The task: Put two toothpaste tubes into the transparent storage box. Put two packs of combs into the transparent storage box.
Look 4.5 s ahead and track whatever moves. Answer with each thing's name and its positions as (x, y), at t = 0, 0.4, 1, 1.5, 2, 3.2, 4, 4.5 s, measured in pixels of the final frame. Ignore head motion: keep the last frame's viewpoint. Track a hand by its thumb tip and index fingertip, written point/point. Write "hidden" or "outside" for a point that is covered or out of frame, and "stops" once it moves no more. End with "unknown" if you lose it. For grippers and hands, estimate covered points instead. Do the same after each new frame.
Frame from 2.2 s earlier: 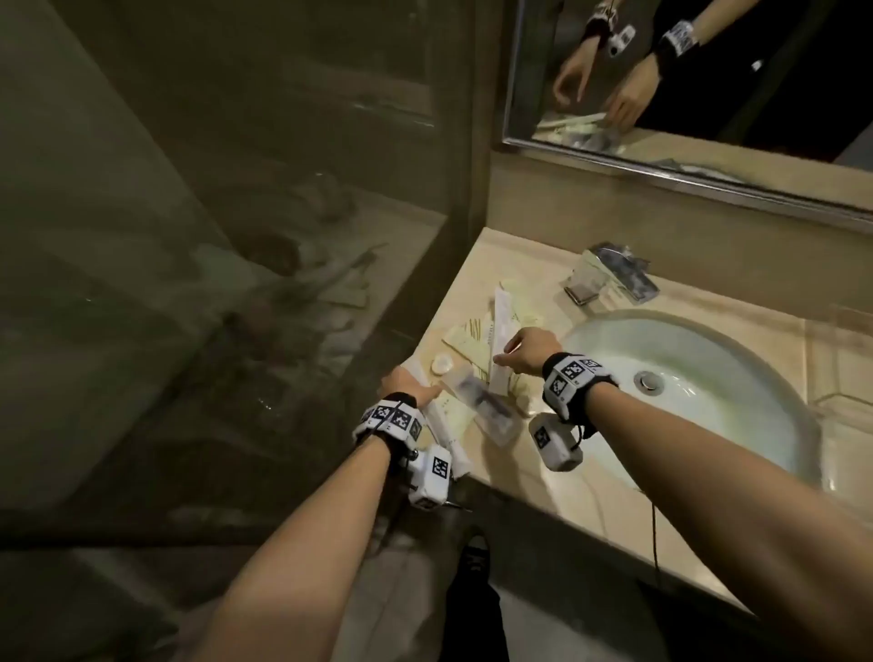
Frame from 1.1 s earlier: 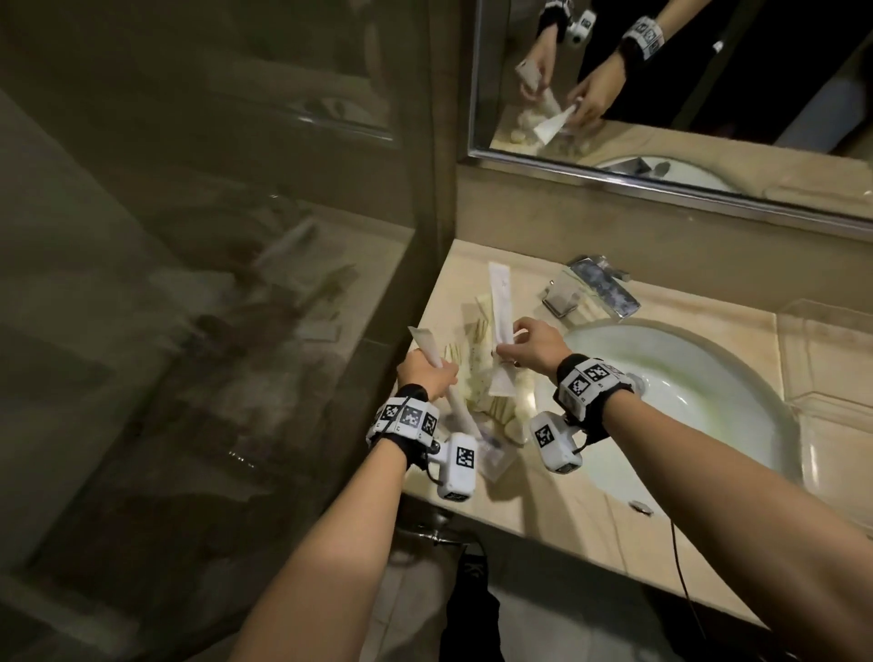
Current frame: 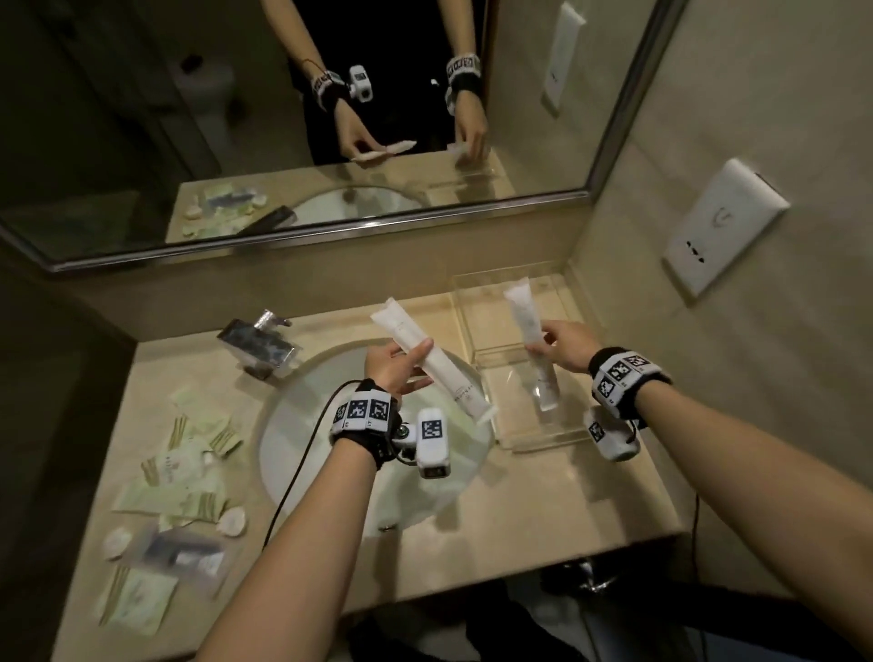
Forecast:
long white toothpaste packet: (432, 360) (451, 377) (485, 366) (532, 366) (551, 414) (564, 417) (534, 420) (534, 420)
long white toothpaste packet: (532, 344) (531, 394) (555, 415) (555, 415) hidden hidden hidden hidden
left hand: (432, 345)/(427, 349) (448, 359)/(440, 365) (476, 351)/(468, 356) (506, 370)/(482, 369) (532, 420)/(532, 400) (517, 414)/(527, 411) (474, 389)/(469, 382) (250, 486)/(247, 482)
right hand: (526, 347)/(531, 344) (554, 402)/(553, 393) (545, 360)/(545, 366) (563, 370)/(559, 363) (578, 401)/(565, 403) (597, 407)/(594, 399) (515, 357)/(515, 355) (292, 420)/(298, 417)

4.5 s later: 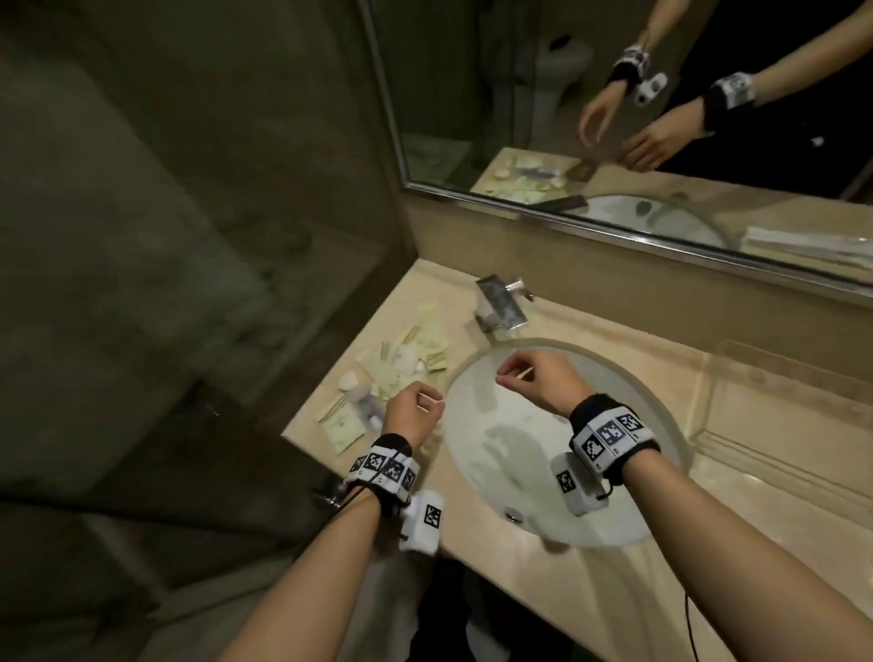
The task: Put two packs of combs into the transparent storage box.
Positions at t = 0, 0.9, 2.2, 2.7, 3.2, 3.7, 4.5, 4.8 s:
long pale yellow comb packet: (432, 341) (422, 328) (423, 335) (422, 316) (513, 276) (782, 442) (755, 494) (762, 497)
long pale yellow comb packet: (382, 377) (382, 377) (393, 387) (376, 357) (458, 320) (656, 404) (641, 444) (656, 447)
left hand: (441, 405)/(440, 401) (339, 416)/(323, 393) (370, 370)/(363, 363) (354, 326)/(349, 327) (428, 287)/(427, 283) (640, 375)/(618, 360) (629, 421)/(602, 407) (641, 420)/(608, 403)
right hand: (497, 378)/(502, 378) (411, 365)/(431, 351) (432, 352)/(436, 349) (442, 332)/(449, 325) (544, 292)/(554, 287) (856, 485)/outside (802, 523)/(810, 535) (807, 520)/(841, 544)

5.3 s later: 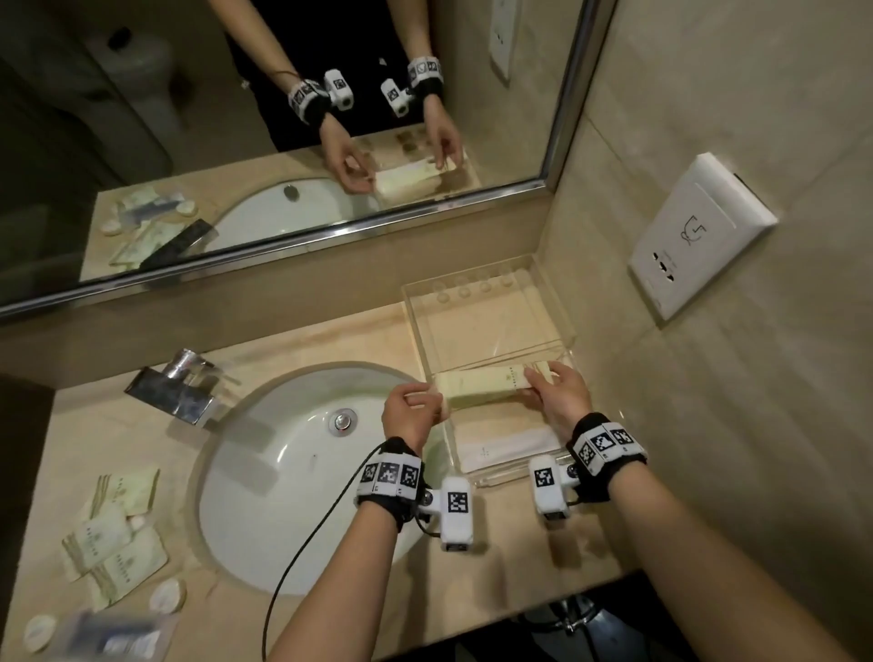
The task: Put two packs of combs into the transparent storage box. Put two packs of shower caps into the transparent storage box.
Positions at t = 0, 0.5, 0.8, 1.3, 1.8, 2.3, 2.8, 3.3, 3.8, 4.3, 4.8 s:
pale striped shower cap sachet: (97, 539) (97, 539) (97, 539) (97, 539) (97, 539) (97, 539) (97, 539) (95, 537) (97, 532) (178, 478) (396, 429)
pale striped shower cap sachet: (128, 566) (128, 566) (128, 566) (128, 566) (128, 566) (128, 566) (128, 566) (119, 571) (116, 568) (232, 490) (490, 413)
left hand: (437, 399)/(428, 392) (464, 416)/(474, 401) (468, 421)/(476, 397) (463, 420)/(467, 397) (387, 415)/(392, 413) (174, 588)/(179, 578) outside (72, 578)/(52, 532) (73, 560)/(66, 545) (164, 499)/(158, 487) (390, 445)/(384, 435)
right hand: (525, 373)/(536, 368) (524, 377)/(542, 372) (523, 384)/(540, 376) (527, 386)/(540, 377) (472, 370)/(477, 361) (255, 467)/(254, 458) (115, 565)/(126, 547) (110, 575)/(141, 518) (122, 560)/(137, 538) (240, 483)/(250, 465) (500, 410)/(514, 397)

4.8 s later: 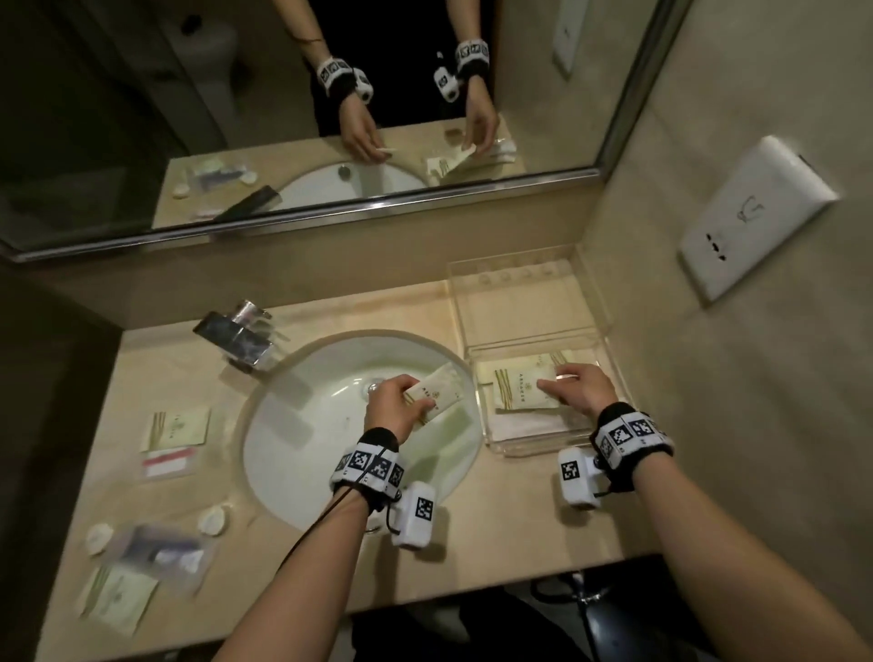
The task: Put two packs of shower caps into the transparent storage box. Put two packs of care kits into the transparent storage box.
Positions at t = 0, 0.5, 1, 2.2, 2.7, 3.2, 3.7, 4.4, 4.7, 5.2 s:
pale striped shower cap sachet: (436, 390) (441, 397) (445, 398) (514, 395) stops
left hand: (432, 402)/(426, 394) (439, 408)/(430, 399) (440, 406)/(431, 395) (482, 406)/(496, 398) (483, 422)/(504, 400) (435, 394)/(446, 391) (222, 498)/(237, 488) (164, 570)/(131, 588) (156, 545)/(97, 577) (162, 535)/(140, 556)
right hand: (536, 383)/(550, 374) (541, 388)/(555, 376) (528, 393)/(548, 386) (535, 393)/(550, 388) (527, 391)/(547, 388) (511, 362)/(518, 362) (303, 424)/(314, 421) (185, 523)/(190, 501) (171, 487)/(156, 463) (165, 494)/(160, 470)

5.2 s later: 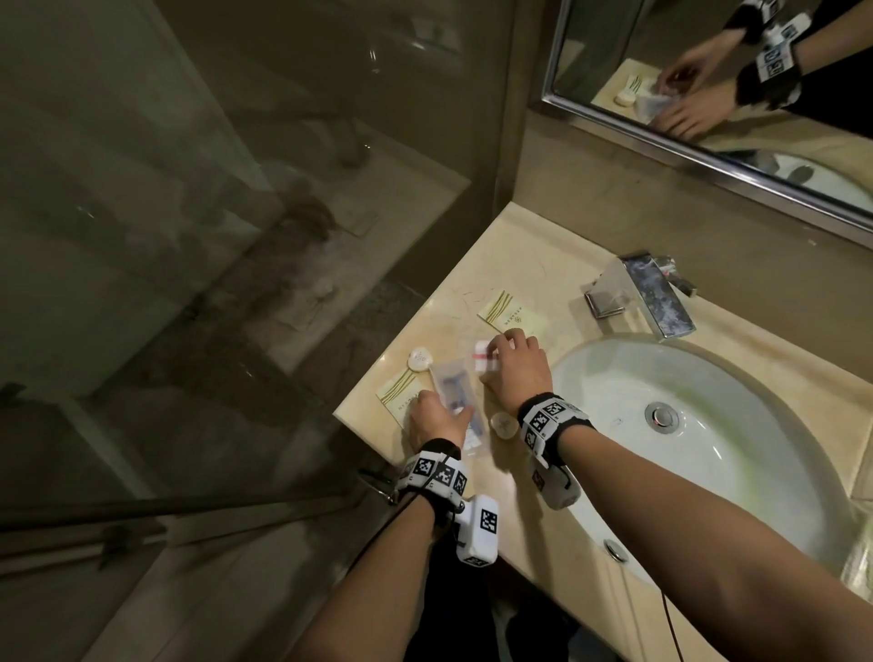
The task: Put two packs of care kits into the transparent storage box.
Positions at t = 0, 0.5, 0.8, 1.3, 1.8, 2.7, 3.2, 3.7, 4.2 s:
translucent razor packet: (460, 403) (459, 398) (471, 376) (679, 375) outside outside outside outside outside
small clear packet with red stripe: (486, 356) (496, 369) (531, 349) (790, 367) outside outside outside outside outside
left hand: (473, 406)/(443, 403) (476, 411)/(445, 398) (486, 372)/(473, 374) (689, 366)/(665, 356) outside outside outside outside outside
right hand: (486, 372)/(492, 349) (498, 376)/(514, 365) (531, 339)/(549, 349) (805, 374)/(816, 377) outside outside outside outside outside

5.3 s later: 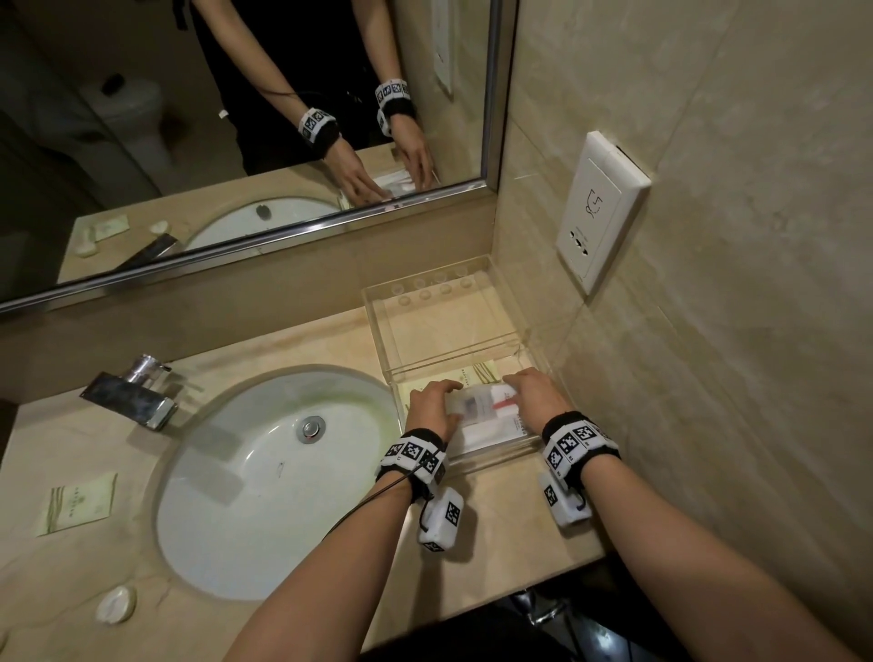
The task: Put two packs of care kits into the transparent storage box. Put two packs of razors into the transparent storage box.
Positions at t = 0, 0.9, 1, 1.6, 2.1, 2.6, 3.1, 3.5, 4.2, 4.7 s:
small clear packet with red stripe: (496, 403) (525, 391) stops
pale yellow care kit sachet: outside outside outside outside outside outside (60, 506) (295, 413) (348, 432) (360, 422)
pale yellow care kit sachet: (78, 502) (78, 502) (78, 502) (78, 502) (74, 507) (100, 536) (162, 433) (409, 362) (431, 388) (430, 389)
left hand: (459, 416)/(460, 387) (282, 437)/(291, 427) (223, 473)/(232, 460) outside outside outside (26, 506)/(23, 504) (275, 405)/(267, 396) (329, 425)/(326, 421) (340, 413)/(337, 411)
right hand: (527, 398)/(504, 378) (339, 381)/(333, 374) (277, 405)/(271, 401) (43, 570)/(51, 551) (67, 534)/(71, 509) (79, 545)/(88, 525) (135, 446)/(145, 425) (410, 368)/(422, 348) (440, 382)/(452, 372) (442, 373)/(459, 367)

